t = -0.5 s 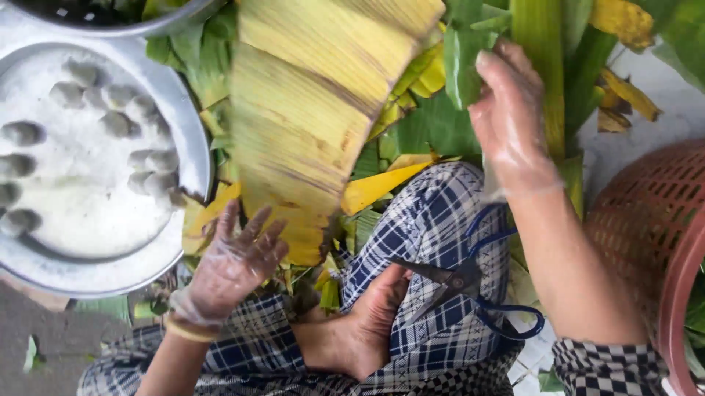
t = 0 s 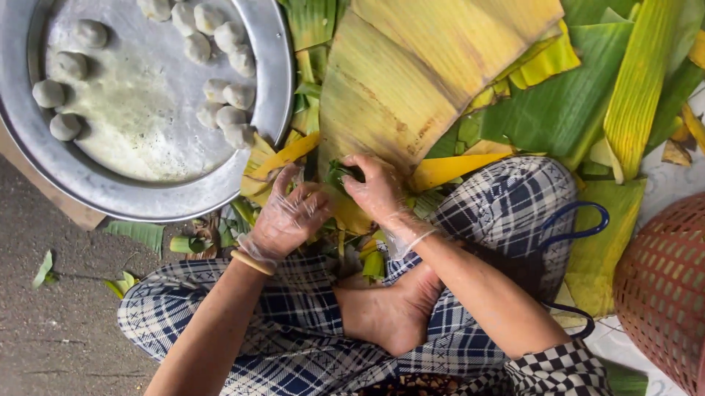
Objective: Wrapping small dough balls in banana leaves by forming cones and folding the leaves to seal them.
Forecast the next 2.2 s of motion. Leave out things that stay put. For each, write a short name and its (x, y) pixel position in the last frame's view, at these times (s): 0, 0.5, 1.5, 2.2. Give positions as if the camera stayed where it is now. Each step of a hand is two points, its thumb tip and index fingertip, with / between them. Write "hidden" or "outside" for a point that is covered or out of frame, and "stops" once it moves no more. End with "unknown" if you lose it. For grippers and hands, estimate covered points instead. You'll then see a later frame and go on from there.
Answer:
small green banana leaf piece: (343, 173) (356, 179) hidden hidden
small yellow banana leaf piece: hidden hidden (341, 208) (327, 167)
left hand: (331, 202)/(329, 206) (345, 169)/(343, 177) (328, 165)/(335, 163) (334, 175)/(324, 163)
right hand: (341, 178)/(343, 160) (355, 185)/(355, 172) (357, 183)/(360, 171) (341, 170)/(340, 160)

